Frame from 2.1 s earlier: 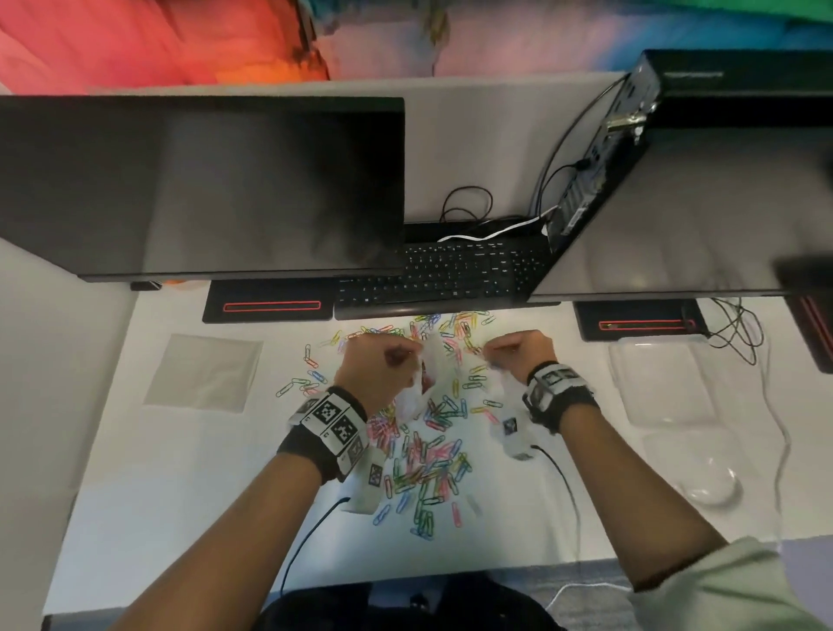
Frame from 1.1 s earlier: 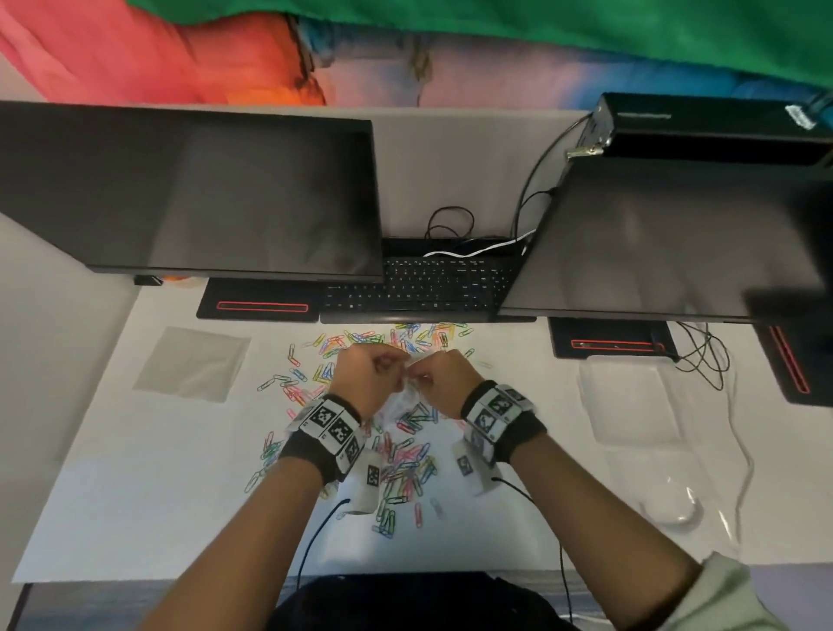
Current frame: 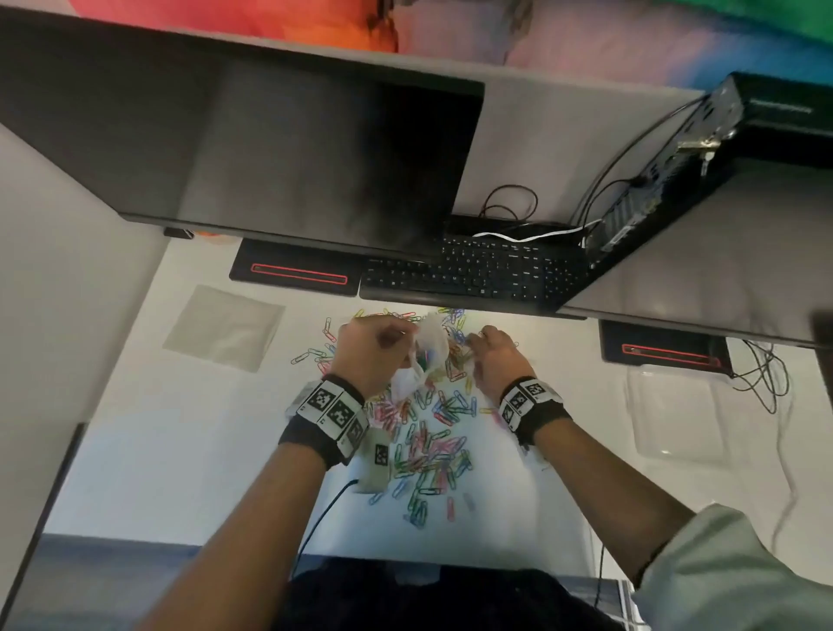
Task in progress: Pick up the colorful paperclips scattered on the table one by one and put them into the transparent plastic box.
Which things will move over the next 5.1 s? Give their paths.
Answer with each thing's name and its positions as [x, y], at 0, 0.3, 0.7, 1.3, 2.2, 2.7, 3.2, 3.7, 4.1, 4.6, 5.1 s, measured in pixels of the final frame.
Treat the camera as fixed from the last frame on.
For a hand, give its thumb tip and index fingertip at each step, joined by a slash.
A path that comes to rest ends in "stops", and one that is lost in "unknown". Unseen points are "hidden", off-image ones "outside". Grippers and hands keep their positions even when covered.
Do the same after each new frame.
small clear plastic bag: [424, 354] [442, 352] [452, 355] [442, 377] [433, 353] [437, 357] [440, 368] [432, 343] [424, 348] [431, 352] [432, 356]
left hand: [407, 336]/[415, 331] [427, 343]/[433, 338] [440, 345]/[445, 341] [446, 350]/[455, 350] [414, 340]/[421, 337] [420, 348]/[427, 345] [438, 345]/[446, 348] [413, 331]/[422, 330] [410, 328]/[415, 330] [415, 339]/[423, 338] [421, 343]/[427, 341]
right hand: [481, 359]/[470, 337] [493, 347]/[491, 351] [487, 339]/[478, 332] [455, 363]/[440, 360] [493, 402]/[478, 369] [489, 367]/[493, 356] [456, 356]/[449, 346] [513, 344]/[505, 326] [466, 382]/[476, 354] [469, 424]/[457, 412] [460, 361]/[458, 348]

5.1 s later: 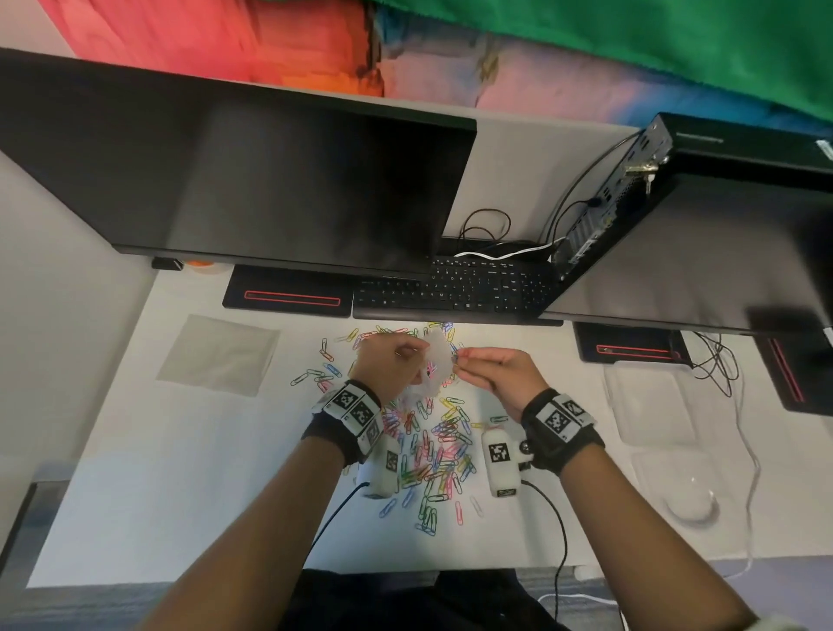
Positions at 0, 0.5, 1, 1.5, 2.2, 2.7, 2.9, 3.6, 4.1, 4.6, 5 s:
small clear plastic bag: [433, 363] [436, 379] [436, 365] [433, 366] [438, 376] [435, 366] [423, 361] [406, 366] [423, 368] [404, 374] [370, 356]
pile of colorful paperclips: [431, 442] [431, 442] [434, 439] [416, 432] stops
left hand: [422, 352]/[427, 350] [428, 357]/[434, 357] [422, 353]/[429, 352] [417, 353]/[423, 352] [431, 359]/[438, 359] [416, 351]/[424, 350] [408, 342]/[416, 343] [395, 347]/[399, 361] [417, 353]/[422, 360] [396, 349]/[403, 350] [357, 335]/[362, 344]
right hand: [460, 365]/[457, 354] [450, 365]/[440, 363] [449, 475]/[467, 403] [450, 428]/[450, 428] [442, 369]/[438, 365] [462, 370]/[460, 355] [459, 454]/[480, 392] [469, 400]/[457, 399] [436, 350]/[436, 337] [433, 355]/[413, 360] [433, 337]/[437, 318]

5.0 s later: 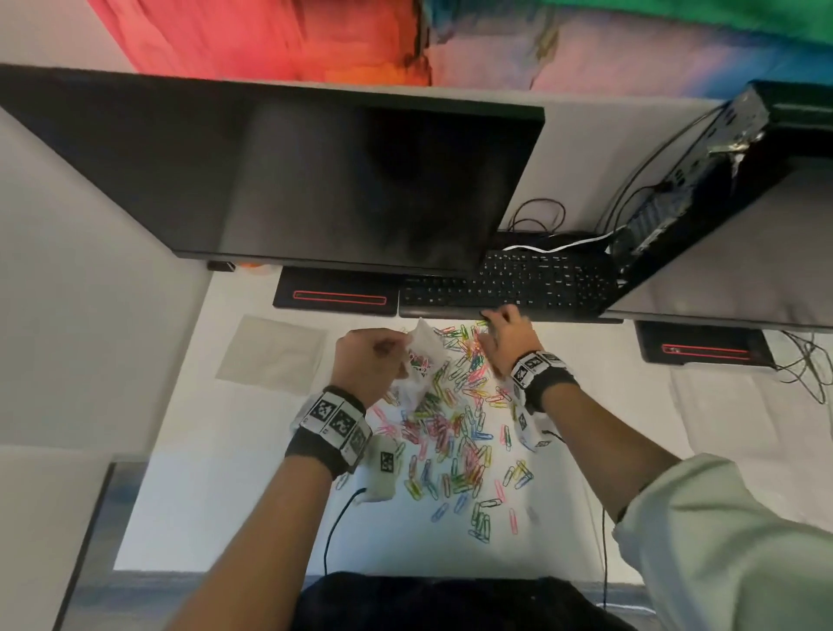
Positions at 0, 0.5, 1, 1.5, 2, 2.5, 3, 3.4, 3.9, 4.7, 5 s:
small clear plastic bag: [422, 360] [421, 354] [432, 357] [446, 366] [449, 376] [434, 367] [434, 366] [438, 367] [445, 379] [443, 384] [441, 369]
left hand: [407, 338]/[413, 347] [410, 337]/[412, 344] [422, 342]/[427, 347] [440, 351]/[448, 353] [442, 358]/[451, 356] [418, 353]/[425, 356] [415, 355]/[422, 363] [423, 357]/[428, 362] [435, 360]/[442, 360] [436, 361]/[444, 358] [424, 351]/[432, 352]
right hand: [482, 336]/[486, 316] [483, 357]/[470, 346] [480, 340]/[474, 331] [445, 369]/[444, 355] [460, 364]/[444, 369] [515, 338]/[505, 330] [499, 392]/[486, 368] [511, 369]/[510, 366] [452, 370]/[445, 366] [457, 375]/[438, 378] [515, 384]/[534, 362]

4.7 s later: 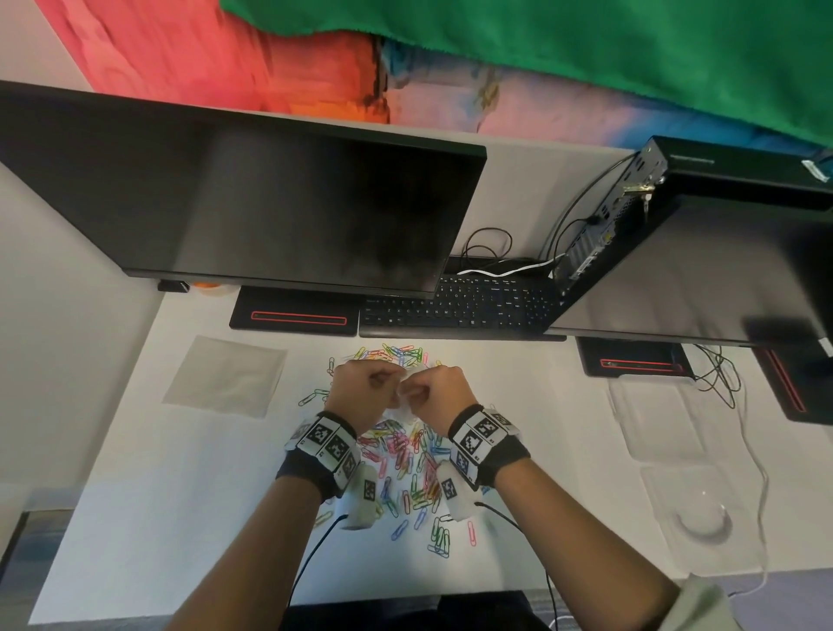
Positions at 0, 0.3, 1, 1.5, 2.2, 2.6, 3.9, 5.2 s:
small clear plastic bag: [402, 398] [400, 384] [393, 384] [402, 384] [392, 396] [397, 399] [385, 386] [397, 400]
left hand: [396, 376]/[403, 373] [384, 367]/[392, 368] [376, 369]/[381, 369] [386, 374]/[393, 374] [390, 377]/[399, 375] [391, 376]/[400, 375] [366, 369]/[371, 369] [388, 380]/[397, 379]
right hand: [416, 389]/[397, 393] [471, 398]/[488, 377] [446, 394]/[436, 396] [439, 373]/[434, 362] [398, 386]/[390, 387] [412, 386]/[398, 392] [429, 433]/[414, 420] [408, 390]/[392, 397]

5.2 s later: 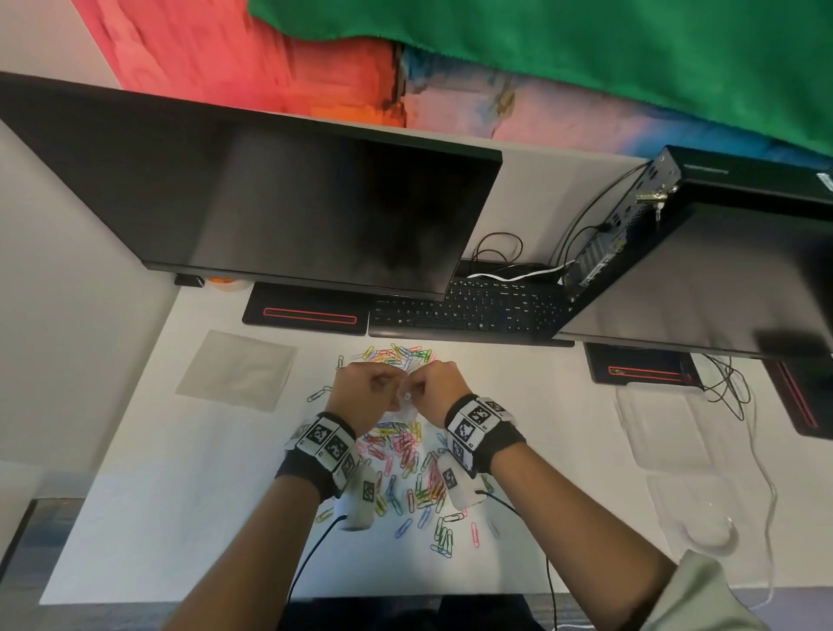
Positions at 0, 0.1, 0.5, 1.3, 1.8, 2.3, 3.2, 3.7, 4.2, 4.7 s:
left hand: [397, 379]/[406, 378] [396, 380]/[407, 379] [392, 377]/[401, 376] [392, 379]/[401, 382] [391, 379]/[399, 381] [386, 378]/[397, 380] [383, 377]/[394, 379] [377, 373]/[386, 375] [386, 378]/[395, 377] [399, 381]/[406, 381]
right hand: [416, 389]/[400, 395] [418, 397]/[407, 408] [470, 418]/[462, 396] [445, 457]/[451, 420] [447, 431]/[445, 415] [442, 436]/[434, 442] [462, 397]/[470, 383] [435, 480]/[418, 442] [449, 427]/[448, 418] [413, 392]/[407, 386]

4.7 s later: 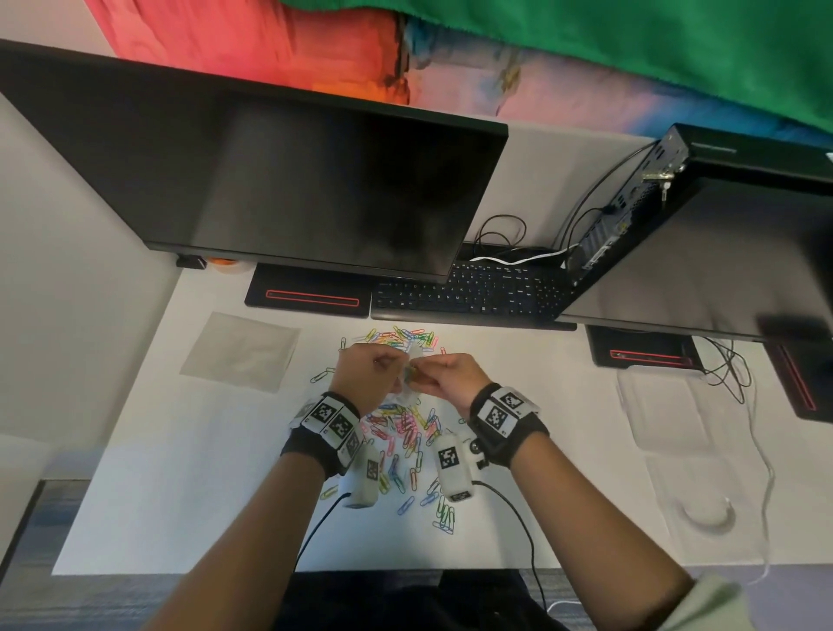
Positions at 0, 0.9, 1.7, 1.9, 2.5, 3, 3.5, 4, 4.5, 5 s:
small clear plastic bag: [409, 377] [410, 373] [401, 371] [403, 372] [405, 381] [383, 370] [311, 374] [328, 387] [336, 398] [323, 393]
left hand: [402, 361]/[408, 360] [395, 358]/[404, 358] [384, 352]/[390, 362] [387, 355]/[394, 363] [399, 366]/[406, 376] [376, 342]/[385, 342] [287, 358]/[299, 354] [314, 374]/[321, 386] [329, 373]/[339, 384] [310, 371]/[320, 377]
right hand: [416, 372]/[410, 366] [450, 511]/[467, 432] [428, 426]/[424, 423] [447, 409]/[447, 409] [402, 378]/[403, 366] [407, 358]/[390, 351] [408, 409]/[434, 379] [417, 405]/[407, 402] [341, 382]/[340, 380] [340, 380]/[326, 388]

